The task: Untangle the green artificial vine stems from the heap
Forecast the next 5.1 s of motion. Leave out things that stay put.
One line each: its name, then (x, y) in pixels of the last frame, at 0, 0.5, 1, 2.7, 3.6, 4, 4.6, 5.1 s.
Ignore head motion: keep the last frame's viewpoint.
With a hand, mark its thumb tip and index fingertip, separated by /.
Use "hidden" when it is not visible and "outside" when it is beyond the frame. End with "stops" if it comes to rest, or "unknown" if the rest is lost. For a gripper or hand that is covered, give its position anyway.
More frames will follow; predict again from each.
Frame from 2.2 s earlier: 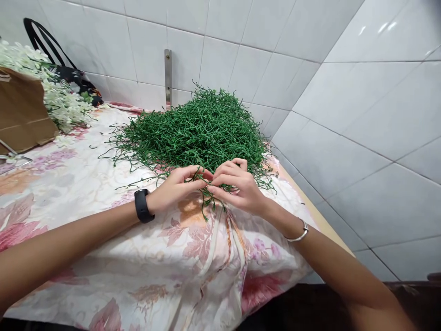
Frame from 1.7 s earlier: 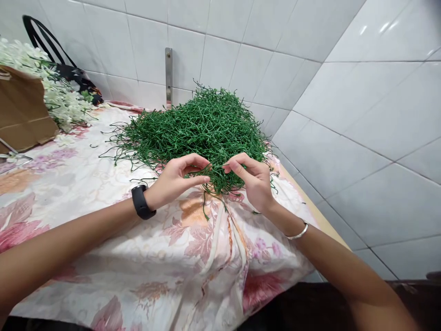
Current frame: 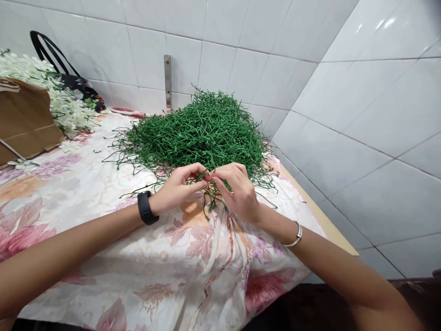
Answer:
green artificial vine stem: (208, 186) (208, 189) (211, 193) (199, 194) (189, 167) (197, 175) (203, 180) (202, 180)
left hand: (211, 182)/(209, 180) (212, 178)/(207, 187) (214, 185)/(209, 196) (205, 172)/(204, 183) (192, 174)/(197, 159) (204, 181)/(210, 162) (209, 182)/(205, 169) (202, 179)/(204, 169)
right hand: (217, 180)/(211, 178) (217, 179)/(211, 170) (223, 179)/(223, 165) unknown

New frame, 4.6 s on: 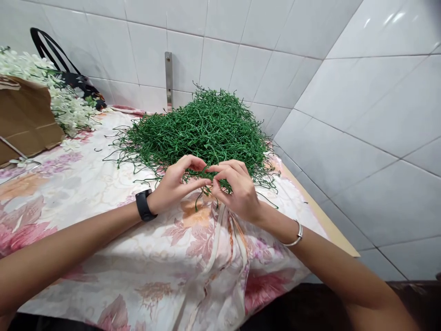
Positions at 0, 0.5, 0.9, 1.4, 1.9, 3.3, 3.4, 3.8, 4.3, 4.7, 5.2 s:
green artificial vine stem: (204, 180) (203, 180) (205, 180) (207, 182) (206, 182) (205, 180) (206, 180) (204, 178) (193, 181) (194, 171) (195, 170)
left hand: (210, 182)/(206, 169) (203, 179)/(205, 169) (205, 179)/(203, 168) (205, 185)/(208, 174) (208, 182)/(206, 175) (210, 179)/(205, 182) (210, 178)/(204, 182) (209, 178)/(205, 181) (207, 176)/(203, 178) (207, 170)/(204, 170) (207, 172)/(206, 169)
right hand: (216, 181)/(216, 184) (213, 179)/(210, 179) (213, 178)/(209, 174) (217, 176)/(211, 179) (216, 177)/(209, 173) (222, 167)/(233, 162) (224, 166)/(235, 161) (227, 167)/(239, 157) unknown

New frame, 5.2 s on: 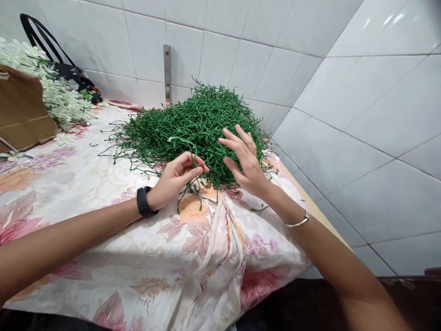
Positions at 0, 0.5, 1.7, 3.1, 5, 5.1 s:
green artificial vine stem: (193, 165) (194, 169) (197, 172) (200, 182) (187, 175) (189, 173)
left hand: (205, 168)/(204, 165) (203, 169)/(203, 161) (195, 175)/(199, 170) (205, 182)/(199, 184) (194, 168)/(195, 176) (195, 167)/(198, 172)
right hand: (226, 159)/(218, 142) (208, 177)/(206, 170) (217, 175)/(218, 177) (208, 185)/(205, 180) unknown

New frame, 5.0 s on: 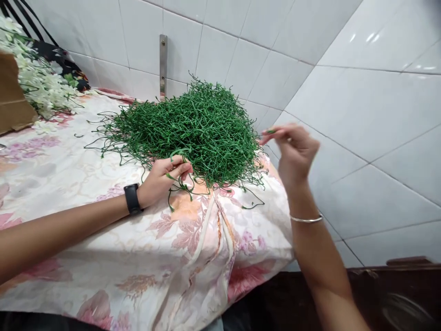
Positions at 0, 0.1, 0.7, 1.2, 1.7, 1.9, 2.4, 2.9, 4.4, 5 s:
green artificial vine stem: (181, 171) (183, 169) (180, 164) (180, 162) (182, 169) (180, 169) (185, 164) (188, 170) (180, 173) (178, 178)
left hand: (189, 164)/(189, 172) (190, 163)/(192, 169) (189, 156)/(196, 156) (191, 157)/(197, 146) (197, 172)/(193, 161) (197, 173)/(194, 157) (197, 179)/(193, 169) (197, 182)/(196, 173) (193, 175)/(192, 173) (196, 178)/(197, 170)

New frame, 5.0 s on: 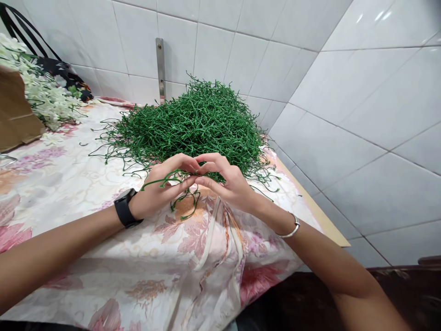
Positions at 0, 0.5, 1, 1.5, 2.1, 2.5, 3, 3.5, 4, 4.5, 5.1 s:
green artificial vine stem: (179, 180) (183, 180) (184, 183) (182, 181) (182, 176) (178, 166) (166, 153) (175, 157) (179, 153) (180, 144) (183, 137)
left hand: (198, 180)/(199, 171) (199, 181)/(202, 176) (199, 179)/(201, 184) (202, 178)/(202, 178) (197, 170)/(197, 171) (180, 158)/(196, 156) (174, 145)/(187, 136) (182, 144)/(194, 132) (178, 140)/(191, 138) (170, 133)/(183, 130) (157, 123)/(170, 133)
right hand: (198, 181)/(195, 162) (210, 173)/(201, 161) (208, 165)/(224, 160) (251, 125)/(256, 120) (197, 178)/(200, 171) (211, 161)/(213, 165) (227, 150)/(224, 137) (197, 171)/(196, 171) (212, 154)/(208, 156) (219, 149)/(216, 144) (226, 141)/(224, 141)

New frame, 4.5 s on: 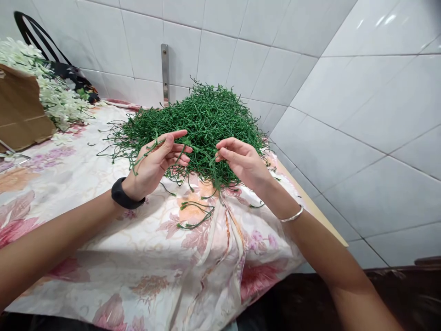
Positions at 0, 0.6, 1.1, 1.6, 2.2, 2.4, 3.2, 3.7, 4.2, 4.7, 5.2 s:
green artificial vine stem: (185, 145) (188, 139) (177, 134) (176, 134) (190, 125) (192, 122) (270, 100) (264, 64) (227, 85) hidden hidden
left hand: (176, 135)/(188, 132) (164, 126)/(176, 135) (146, 115)/(159, 121) (149, 118)/(163, 120) (156, 122)/(166, 122) (160, 124)/(162, 121) (204, 244)/(234, 221) (210, 214)/(224, 212) (214, 214)/(228, 206) (212, 212)/(220, 209) (212, 209)/(220, 209)
right hand: (222, 150)/(219, 146) (228, 143)/(227, 143) (222, 148)/(215, 149) (212, 168)/(213, 173) (240, 137)/(240, 142) (247, 131)/(246, 137) (285, 119)/(278, 126) (292, 83)/(285, 93) (231, 55)/(234, 49) (129, 139)/(129, 126) (114, 105)/(127, 114)

